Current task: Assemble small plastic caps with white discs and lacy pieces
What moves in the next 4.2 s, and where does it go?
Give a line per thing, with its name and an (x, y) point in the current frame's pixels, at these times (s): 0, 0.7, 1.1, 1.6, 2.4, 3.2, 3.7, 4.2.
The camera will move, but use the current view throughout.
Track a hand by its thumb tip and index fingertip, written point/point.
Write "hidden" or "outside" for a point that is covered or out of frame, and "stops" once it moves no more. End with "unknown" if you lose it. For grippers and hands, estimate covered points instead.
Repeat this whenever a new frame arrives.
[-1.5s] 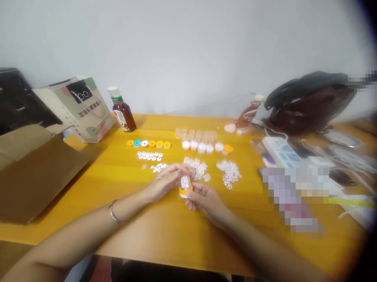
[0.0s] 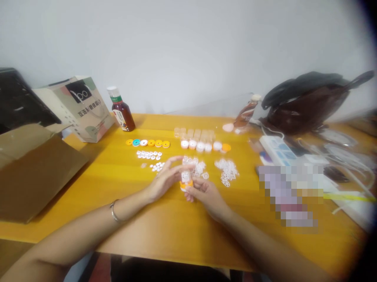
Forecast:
left hand: (178, 169)/(183, 161) (182, 176)/(185, 161) (182, 175)/(185, 161) (183, 177)/(183, 159) (188, 180)/(191, 179) (188, 183)/(193, 180) (190, 181)/(193, 174) (191, 182)/(194, 181)
right hand: (185, 188)/(185, 189) (185, 188)/(185, 186) (185, 187)/(185, 186) (185, 187)/(184, 184) (183, 189)/(185, 188) (193, 182)/(186, 188) (193, 181)/(187, 178) (196, 181)/(188, 182)

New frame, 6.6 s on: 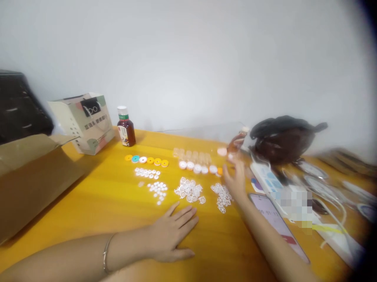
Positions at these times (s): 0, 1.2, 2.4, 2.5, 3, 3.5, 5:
orange disc with center hole: (128, 157) (128, 157) (128, 157) (128, 157) (128, 158) (131, 152) (178, 212)
left hand: (192, 256)/(200, 218) (137, 170)/(139, 169) (174, 206)/(177, 201) (161, 186)/(164, 182) (130, 160)/(128, 154) (134, 157)/(132, 149) (137, 180)/(137, 180)
right hand: (225, 164)/(226, 160) (185, 223)/(192, 229) (185, 218)/(190, 224) stops

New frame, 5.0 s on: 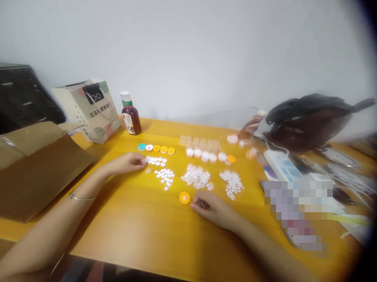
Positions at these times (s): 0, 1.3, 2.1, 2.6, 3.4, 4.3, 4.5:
left hand: (144, 167)/(144, 167) (171, 180)/(169, 180) (187, 188)/(186, 189) (185, 193)/(190, 191) (185, 199)/(186, 197) (182, 200)/(188, 198) (182, 199)/(190, 196)
right hand: (192, 205)/(197, 210) (192, 197)/(195, 202) (189, 189)/(190, 191) (190, 190)/(190, 193) (188, 204)/(187, 193) (189, 200)/(187, 194) (190, 199)/(187, 194)

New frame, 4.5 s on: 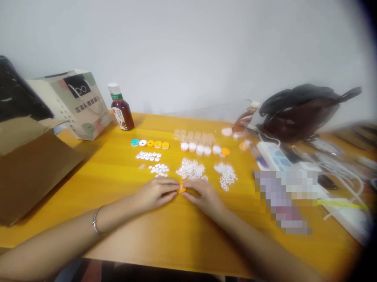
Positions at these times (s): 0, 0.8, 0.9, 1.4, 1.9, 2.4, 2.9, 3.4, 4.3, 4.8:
left hand: (177, 193)/(184, 189) (175, 196)/(182, 191) (175, 196)/(182, 191) (175, 195)/(183, 190) (150, 167)/(154, 166) (151, 166)/(153, 168) (180, 187)/(181, 187) (180, 186)/(180, 188) (172, 183)/(178, 183) (161, 185)/(162, 185)

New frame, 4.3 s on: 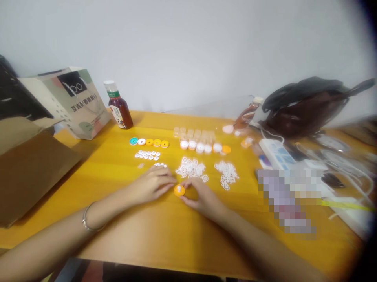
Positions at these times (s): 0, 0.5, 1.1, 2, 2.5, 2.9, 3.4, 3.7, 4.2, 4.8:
tiny white plastic gear: hidden (160, 183) (164, 186) hidden hidden hidden (179, 193) (179, 192) (180, 191) (180, 189)
left hand: (171, 183)/(177, 182) (160, 185)/(161, 185) (164, 187)/(164, 188) (164, 185)/(165, 185) (176, 192)/(176, 192) (175, 193)/(179, 192) (172, 196)/(177, 195) (173, 198)/(179, 196) (175, 184)/(178, 181) (178, 185)/(178, 181)
right hand: (185, 195)/(184, 189) (184, 195)/(183, 187) (184, 197)/(183, 186) (185, 195)/(182, 188) (184, 195)/(180, 188) (184, 194)/(181, 188) (185, 194)/(181, 187) (184, 194)/(181, 187) (187, 194)/(185, 188) (183, 196)/(185, 179)

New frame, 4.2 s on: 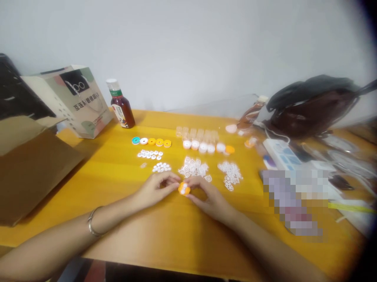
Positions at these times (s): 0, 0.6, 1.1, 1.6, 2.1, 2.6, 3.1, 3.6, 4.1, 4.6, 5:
orange disc with center hole: (184, 189) (184, 186) (188, 185) (189, 185) (194, 184) (195, 184) (193, 184) (192, 188) hidden hidden hidden
white round plastic cap: (187, 144) (187, 144) (187, 144) (187, 143) (181, 151) (178, 175) (183, 181) (187, 190) (188, 191) (187, 193) (185, 194)
tiny white plastic gear: (183, 192) (183, 189) (188, 188) (188, 189) (194, 187) (194, 188) (193, 188) hidden hidden hidden hidden
left hand: (178, 185)/(181, 182) (181, 185)/(181, 181) (182, 162)/(182, 156) (189, 146)/(187, 140) (177, 151)/(181, 151) (173, 180)/(178, 168) (179, 189)/(184, 173) (184, 197)/(193, 182) (183, 198)/(194, 182) (182, 196)/(196, 186) (182, 198)/(195, 187)
right hand: (191, 194)/(188, 189) (186, 197)/(188, 180) (187, 193)/(189, 180) (188, 195)/(190, 180) (193, 193)/(194, 177) (195, 193)/(193, 177) (193, 193)/(192, 177) (189, 198)/(187, 181) (189, 200)/(187, 184) (188, 201)/(188, 190) (188, 201)/(186, 191)

